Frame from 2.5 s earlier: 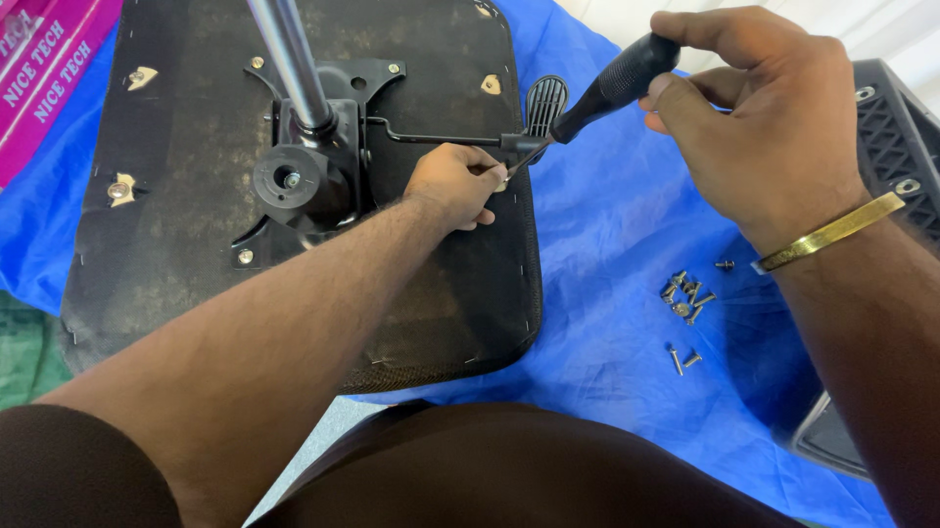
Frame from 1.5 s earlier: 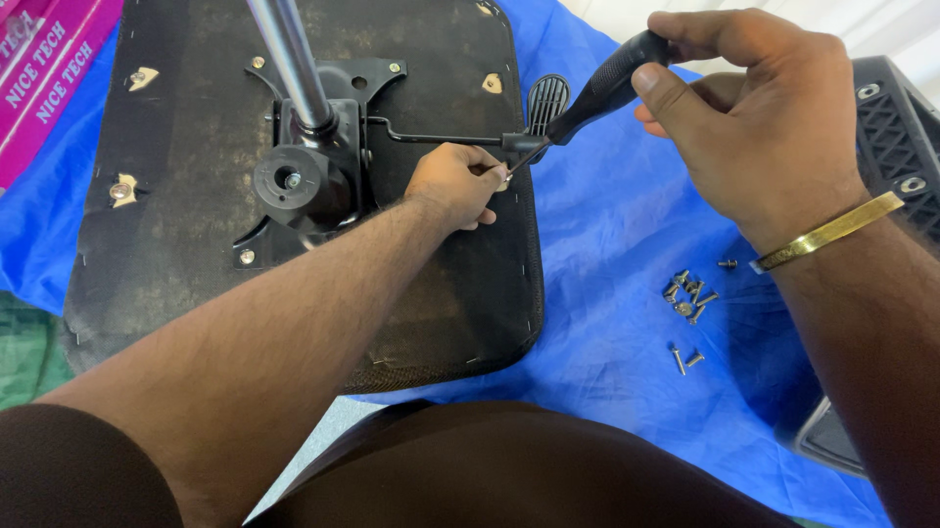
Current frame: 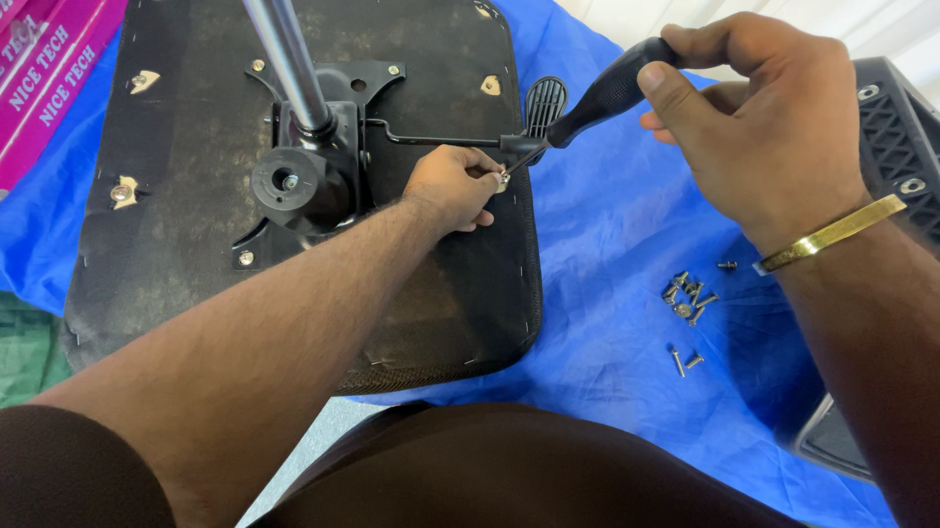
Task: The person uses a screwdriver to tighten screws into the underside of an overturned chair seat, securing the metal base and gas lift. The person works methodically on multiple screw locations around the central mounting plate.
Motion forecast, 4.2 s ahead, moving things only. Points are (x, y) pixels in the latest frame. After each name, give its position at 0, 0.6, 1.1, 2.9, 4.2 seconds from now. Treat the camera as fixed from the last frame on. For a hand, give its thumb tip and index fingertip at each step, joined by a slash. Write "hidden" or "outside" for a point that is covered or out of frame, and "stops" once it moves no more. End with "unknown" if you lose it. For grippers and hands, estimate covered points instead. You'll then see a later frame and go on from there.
black-handled screwdriver: (590, 106) (593, 103) (589, 107) (577, 101) (599, 84)
right hand: (651, 76)/(667, 44) (662, 82)/(682, 53) (665, 83)/(661, 32) (613, 52)/(643, 51) (640, 59)/(655, 23)

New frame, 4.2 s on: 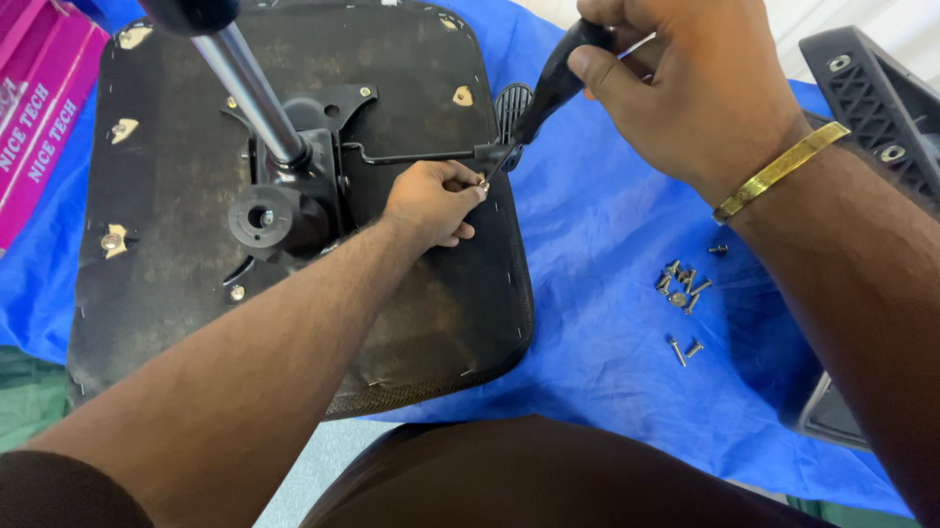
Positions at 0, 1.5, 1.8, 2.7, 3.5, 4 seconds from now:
left hand: (483, 194)/(483, 188) (549, 135)/(529, 109) (551, 145)/(528, 111) (567, 135)/(554, 68) (548, 140)/(551, 63) (552, 143)/(560, 58)
right hand: (585, 63)/(594, 26) (554, 53)/(575, 26) (540, 54)/(566, 33) (574, 94)/(591, 56) (589, 100)/(574, 49) (593, 104)/(591, 49)

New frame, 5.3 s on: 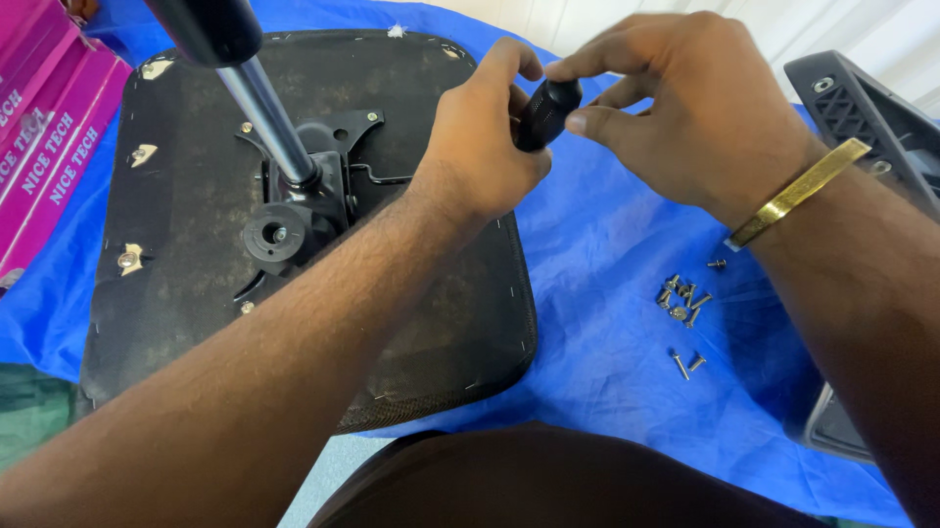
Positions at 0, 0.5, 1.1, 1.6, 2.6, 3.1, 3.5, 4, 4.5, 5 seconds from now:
left hand: (540, 160)/(536, 80) (540, 170)/(532, 87) (533, 163)/(531, 83) (545, 161)/(547, 83) (538, 163)/(539, 87) (536, 161)/(538, 78) (549, 164)/(556, 79) (546, 163)/(551, 47) (545, 165)/(558, 51) (552, 153)/(569, 29)
right hand: (571, 126)/(561, 73) (564, 135)/(558, 80) (549, 110)/(565, 74) (549, 125)/(562, 79) (551, 132)/(556, 93) (550, 130)/(562, 97) (548, 125)/(556, 85) (547, 128)/(568, 95) (558, 142)/(566, 86) (566, 138)/(564, 86)

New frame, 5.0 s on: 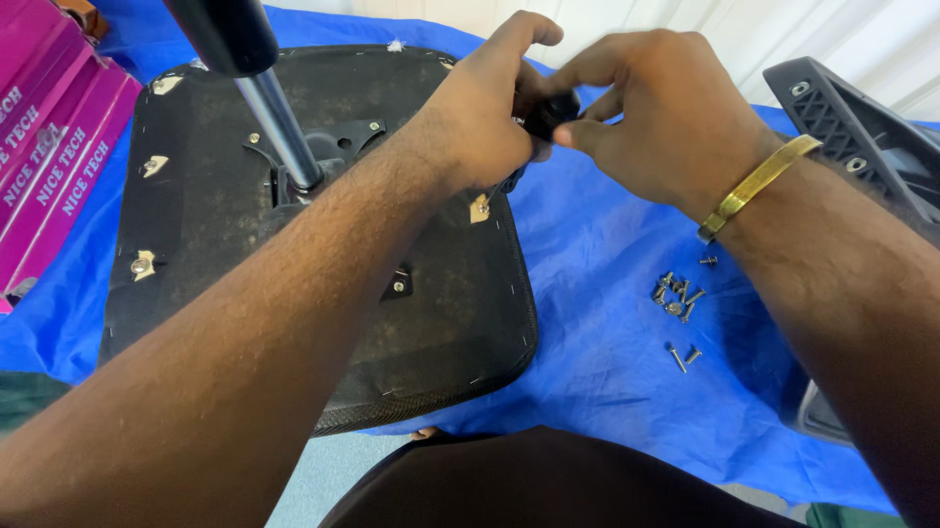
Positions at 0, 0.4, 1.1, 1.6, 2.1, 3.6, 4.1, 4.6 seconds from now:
black-handled screwdriver: (546, 117) (544, 110) (557, 120) (553, 118) (553, 108) (559, 129) stops
left hand: (548, 153)/(561, 40) (542, 148)/(558, 18) (560, 170)/(577, 36) (559, 165)/(565, 37) (560, 152)/(557, 32) (553, 167)/(577, 39) (558, 172)/(589, 52) (557, 176)/(589, 62)
right hand: (560, 136)/(558, 89) (563, 134)/(562, 98) (556, 136)/(574, 103) (557, 132)/(578, 91) (566, 120)/(574, 78) (547, 124)/(590, 108) (563, 123)/(584, 106) (561, 142)/(582, 116)

